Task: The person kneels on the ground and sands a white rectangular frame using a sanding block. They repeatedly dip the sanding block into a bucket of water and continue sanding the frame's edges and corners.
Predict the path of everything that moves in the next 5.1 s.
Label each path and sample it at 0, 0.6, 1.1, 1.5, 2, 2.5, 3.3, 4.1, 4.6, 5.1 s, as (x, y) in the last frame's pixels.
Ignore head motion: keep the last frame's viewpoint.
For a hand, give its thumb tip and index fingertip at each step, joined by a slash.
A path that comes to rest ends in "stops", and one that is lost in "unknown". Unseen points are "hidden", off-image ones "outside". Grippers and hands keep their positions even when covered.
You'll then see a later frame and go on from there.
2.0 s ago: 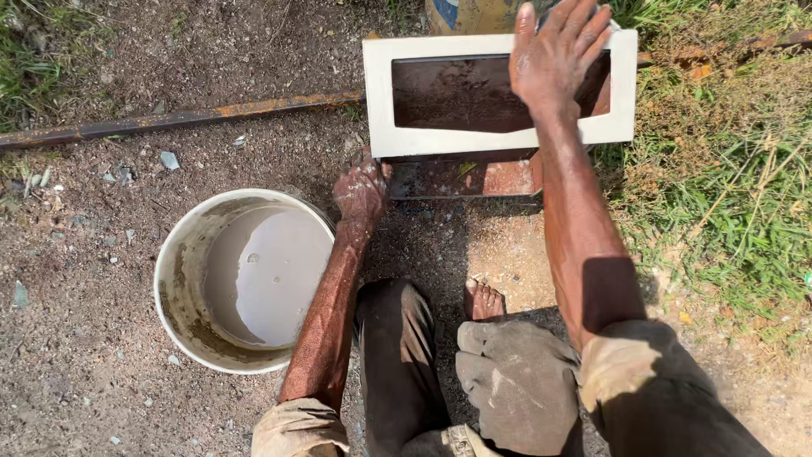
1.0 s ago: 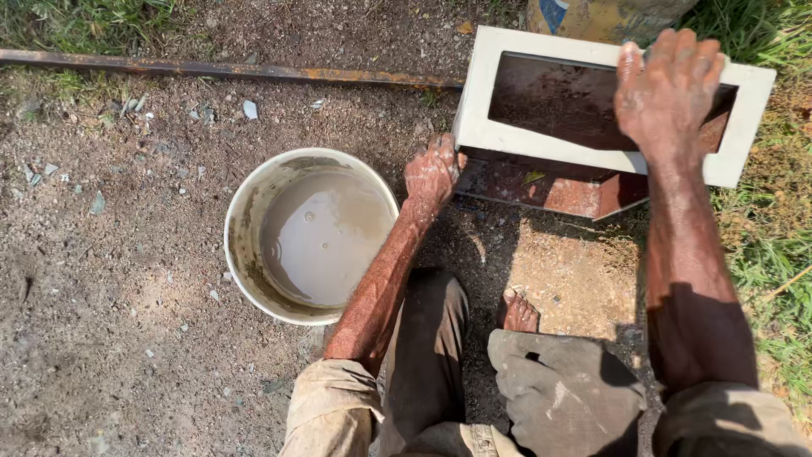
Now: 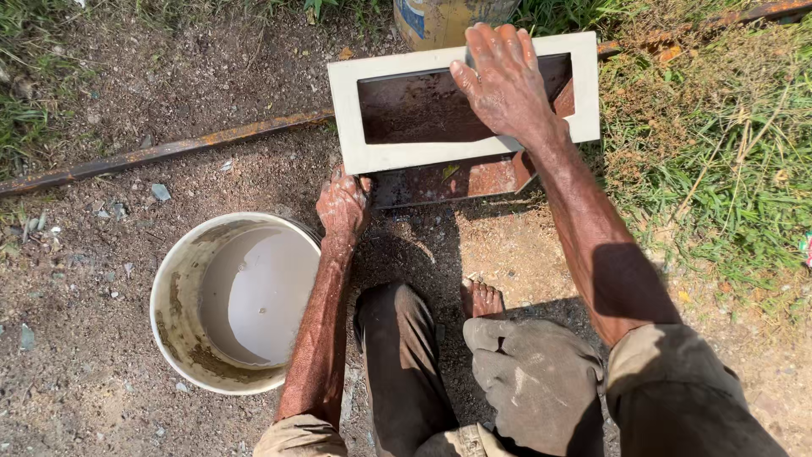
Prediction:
grey sandpaper piece: (492, 48) (591, 59) (580, 19) (583, 124) (540, 125) (565, 114) (629, 124) (579, 142) stops
teal wet cloth: hidden hidden hidden hidden hidden hidden hidden hidden (294, 293) (379, 76)
left hand: (366, 171)/(350, 165) (365, 177)/(356, 173) (365, 167)/(347, 161) (364, 168)/(348, 173) (370, 167)/(349, 160) (384, 161)/(366, 151) (381, 158)/(362, 149) (293, 265)/(281, 264) (299, 277)/(292, 268) (384, 64)/(372, 38)
right hand: (469, 65)/(486, 27) (568, 96)/(586, 42) (563, 60)/(587, 12) (532, 143)/(572, 103) (498, 155)/(527, 118) (498, 145)/(527, 109) (614, 142)/(648, 107) (561, 122)/(560, 128) stops

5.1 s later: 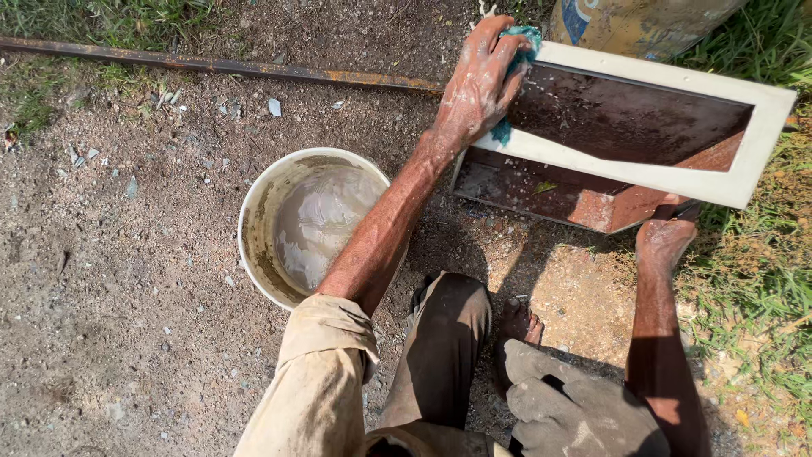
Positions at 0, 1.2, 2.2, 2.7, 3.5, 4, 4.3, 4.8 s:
grey sandpaper piece: (685, 209) hidden hidden hidden (661, 208) (655, 212) (649, 213) (723, 196)
teal wet cloth: (515, 70) (742, 186) (710, 185) (621, 137) (488, 65) (389, 152) (430, 158) hidden
left hand: (526, 59)/(526, 30) (733, 222)/(794, 213) (737, 169)/(772, 158) (780, 100)/(781, 69) (487, 13)/outside (412, 135)/(402, 133) (451, 157)/(435, 139) (444, 158)/(428, 140)
right hand: (678, 183)/(672, 193) (665, 176)/(654, 163) (645, 191)/(655, 184) (647, 203)/(650, 195) (654, 181)/(647, 184) (635, 199)/(644, 199) (643, 213)/(642, 217) (693, 231)/(736, 190)

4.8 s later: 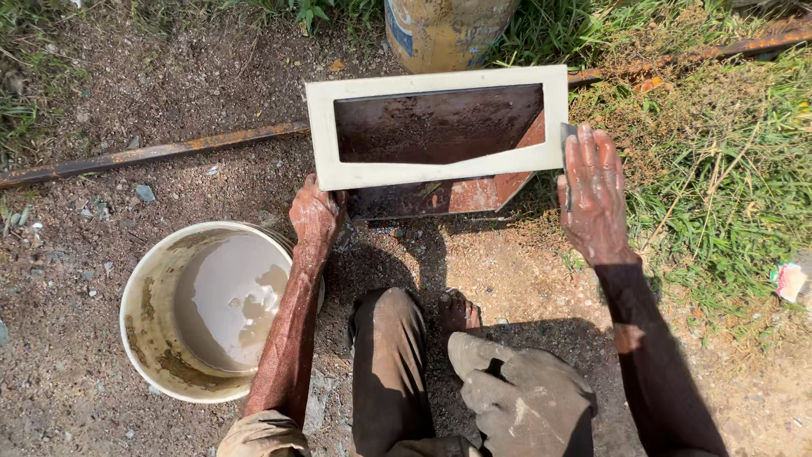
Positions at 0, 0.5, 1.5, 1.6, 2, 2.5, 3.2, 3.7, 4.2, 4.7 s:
grey sandpaper piece: (570, 146) (574, 123) (574, 170) (576, 93) (580, 121) (567, 76) (573, 98) (559, 127) (575, 78) (558, 91)
left hand: (341, 185)/(320, 174) (344, 180)/(331, 169) (349, 174)/(337, 163) (350, 175)/(333, 160) (345, 177)/(336, 163) (343, 183)/(334, 163) (338, 182)/(331, 173) (345, 179)/(334, 167) (336, 186)/(326, 165) (338, 182)/(327, 159)
right hand: (560, 182)/(578, 138) (540, 173)/(556, 116) (554, 180)/(570, 126) (554, 123)/(575, 75) (552, 157)/(572, 99) (544, 114)/(564, 62) (541, 139)/(564, 90) (533, 163)/(551, 112) (543, 119)/(568, 71) (537, 130)/(552, 78)

